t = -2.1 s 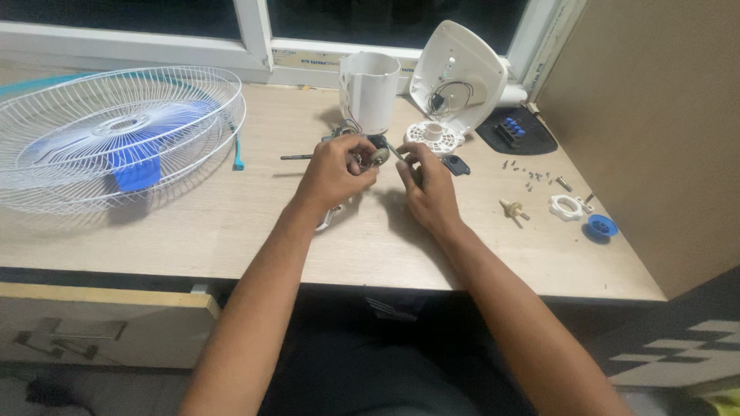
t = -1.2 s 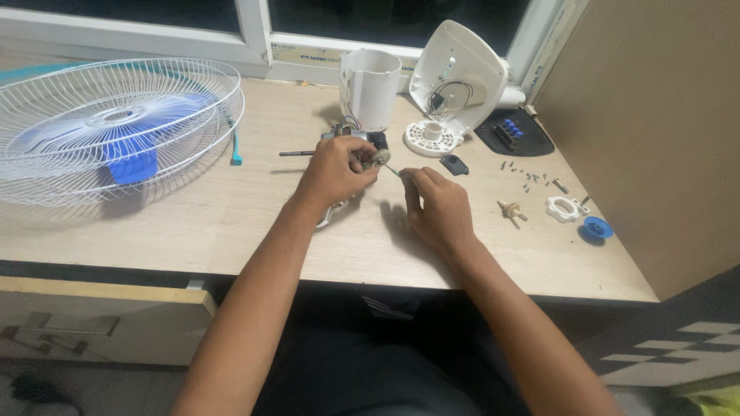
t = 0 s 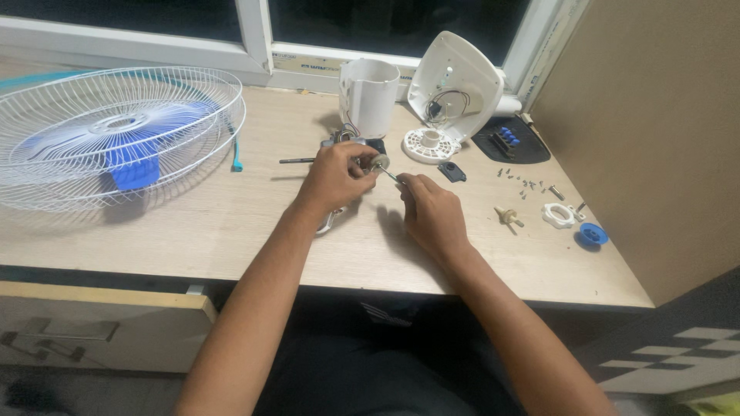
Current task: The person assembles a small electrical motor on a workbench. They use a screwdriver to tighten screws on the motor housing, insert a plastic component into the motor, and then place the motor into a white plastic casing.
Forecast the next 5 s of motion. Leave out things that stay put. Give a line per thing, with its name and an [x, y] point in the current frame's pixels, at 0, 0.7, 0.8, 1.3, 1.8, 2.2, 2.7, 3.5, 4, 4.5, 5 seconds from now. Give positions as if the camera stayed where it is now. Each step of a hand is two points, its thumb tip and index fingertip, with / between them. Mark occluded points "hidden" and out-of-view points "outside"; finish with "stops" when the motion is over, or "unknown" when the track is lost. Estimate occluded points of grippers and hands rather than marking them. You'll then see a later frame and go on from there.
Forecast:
green-handled screwdriver: [401, 184] [396, 186] [395, 186] [392, 190] [393, 192] [408, 184] [411, 188] [375, 222] [382, 228] [387, 229] [377, 238]
left hand: [378, 177]/[377, 159] [375, 178]/[378, 158] [375, 176]/[379, 159] [374, 178]/[378, 161] [372, 181]/[377, 163] [384, 175]/[372, 156] [350, 130]/[343, 133] [336, 184]/[331, 192] [347, 216]/[338, 204] [344, 205]/[344, 203] [334, 207]/[339, 198]
right hand: [401, 189]/[399, 179] [392, 191]/[392, 185] [388, 195]/[394, 190] [392, 192]/[390, 192] [392, 190]/[382, 197] [409, 183]/[398, 192] [405, 189]/[402, 196] [362, 233]/[371, 228] [373, 236]/[385, 239] [378, 234]/[390, 240] [372, 243]/[378, 243]

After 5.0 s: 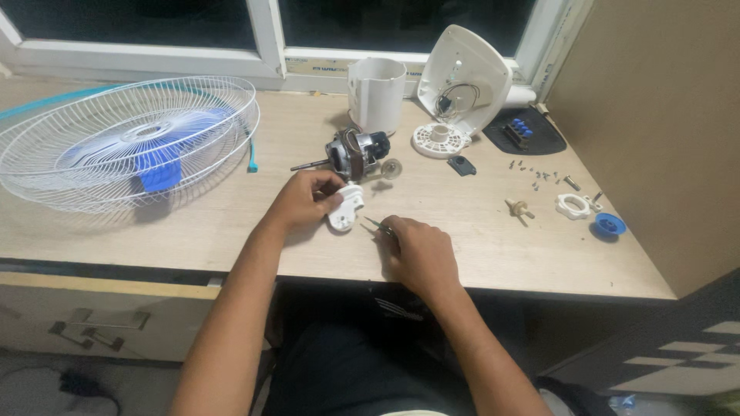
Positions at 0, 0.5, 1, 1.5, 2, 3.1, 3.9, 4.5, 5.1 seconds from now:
green-handled screwdriver: [385, 230] [386, 230] [388, 230] [386, 231] [386, 231] [386, 232] [386, 233] [387, 209] [387, 191]
left hand: [344, 201]/[349, 194] [305, 177]/[300, 169] [322, 189]/[316, 170] [333, 173]/[323, 169] [328, 198]/[330, 185] [312, 175]/[308, 167] [322, 193]/[323, 169] [345, 193]/[342, 174] [341, 181]/[343, 169]
right hand: [380, 235]/[386, 235] [379, 236]/[385, 235] [381, 235]/[386, 235] [380, 237]/[387, 238] [380, 238]/[386, 238] [381, 239]/[385, 238] [379, 239]/[385, 237] [354, 173]/[362, 161] [379, 164]/[372, 163]

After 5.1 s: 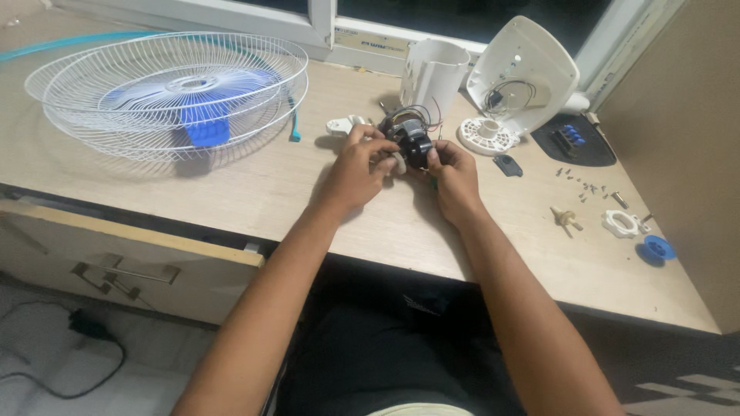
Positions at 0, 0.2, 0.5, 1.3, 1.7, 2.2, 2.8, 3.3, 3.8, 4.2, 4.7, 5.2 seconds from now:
green-handled screwdriver: [434, 180] [433, 181] [433, 180] [431, 181] [433, 181] [432, 180] hidden hidden hidden hidden [443, 157] [458, 151]
left hand: [393, 164]/[396, 151] [395, 164]/[399, 148] [402, 179]/[400, 150] [405, 175]/[403, 144] [403, 177]/[409, 151] [403, 175]/[400, 149] [405, 171]/[385, 138] [400, 170]/[384, 137] [399, 169]/[401, 145] [398, 172]/[400, 148] [396, 174]/[391, 148] [385, 170]/[372, 155]
right hand: [429, 150]/[422, 148] [430, 150]/[422, 149] [431, 147]/[423, 146] [428, 146]/[420, 147] [430, 145]/[421, 146] [428, 145]/[422, 149] [426, 146]/[419, 147] [427, 145]/[419, 147] [429, 142]/[418, 145] [429, 145]/[424, 147] [424, 148]/[422, 137] [454, 144]/[442, 143]

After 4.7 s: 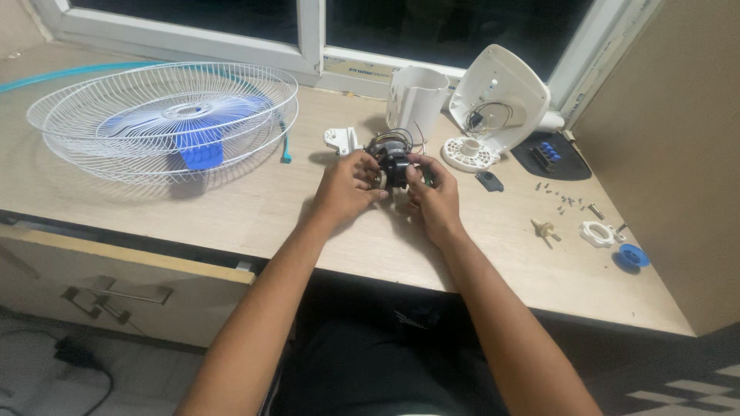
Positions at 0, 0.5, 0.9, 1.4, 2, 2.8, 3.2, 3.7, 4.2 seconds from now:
green-handled screwdriver: [428, 179] [447, 174] [439, 192] [442, 193] [478, 200] stops
beige plastic gear shaft: [543, 231] [543, 231] [543, 231] [543, 231] [543, 231] [543, 231] [543, 231] [542, 229] [383, 165]
left hand: [384, 195]/[379, 171] [374, 192]/[362, 178] [367, 192]/[357, 174] [367, 198]/[359, 169] [358, 177]/[362, 159] [360, 163]/[352, 152] [359, 158]/[351, 154] [352, 158]/[345, 153] [352, 159]/[351, 154]
right hand: [410, 171]/[408, 161] [439, 167]/[427, 166] [421, 191]/[418, 193] [412, 203]/[419, 203] [443, 185]/[436, 178] [477, 193]/[490, 183] [479, 188]/[493, 177] [539, 232]/[539, 223] [384, 173]/[386, 159]

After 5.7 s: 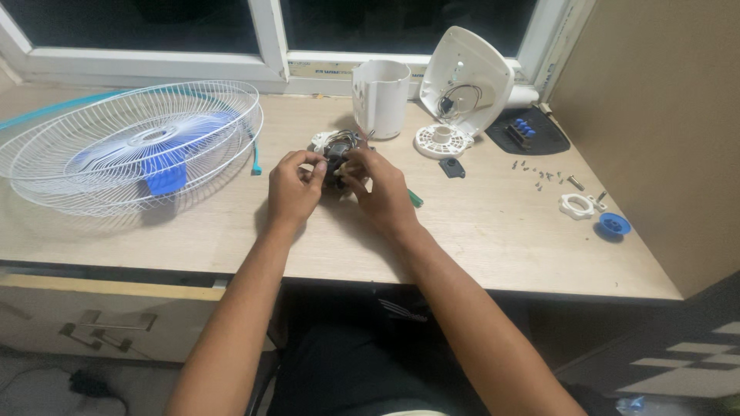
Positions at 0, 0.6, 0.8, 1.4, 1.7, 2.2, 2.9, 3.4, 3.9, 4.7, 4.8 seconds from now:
left hand: [322, 164]/[323, 160] [318, 163]/[313, 149] [311, 163]/[312, 150] [318, 167]/[313, 157] [318, 165]/[313, 156] [320, 165]/[315, 156] [307, 160]/[313, 154] [312, 166]/[313, 155] [321, 165]/[316, 157] [306, 153]/[307, 150] [314, 156]/[315, 152]
right hand: [345, 180]/[350, 153] [346, 181]/[347, 160] [349, 176]/[344, 158] [356, 173]/[351, 159] [351, 176]/[351, 173] [347, 177]/[351, 173] [351, 180]/[349, 170] [347, 179]/[347, 158] [345, 177]/[343, 166] [364, 163]/[359, 151] [366, 161]/[361, 152]

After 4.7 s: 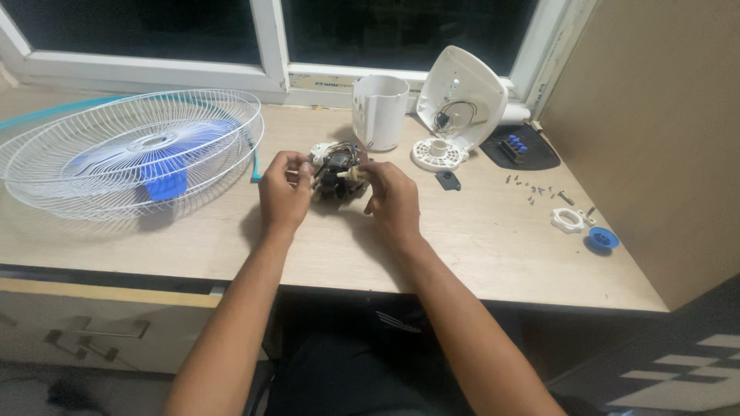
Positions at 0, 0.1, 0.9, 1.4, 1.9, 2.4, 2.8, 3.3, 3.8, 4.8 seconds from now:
left hand: [306, 164]/[307, 161] [314, 167]/[315, 163] [330, 172]/[327, 166] [352, 192]/[349, 181] [328, 171]/[332, 174] [315, 167]/[318, 168] stops
right hand: [363, 175]/[359, 163] [365, 173]/[360, 164] [357, 179]/[364, 146] [350, 181]/[351, 176] [362, 178]/[360, 175] [366, 178]/[363, 172] [360, 180]/[357, 175] [360, 183]/[357, 180] [361, 179]/[357, 179] [350, 191]/[350, 178]

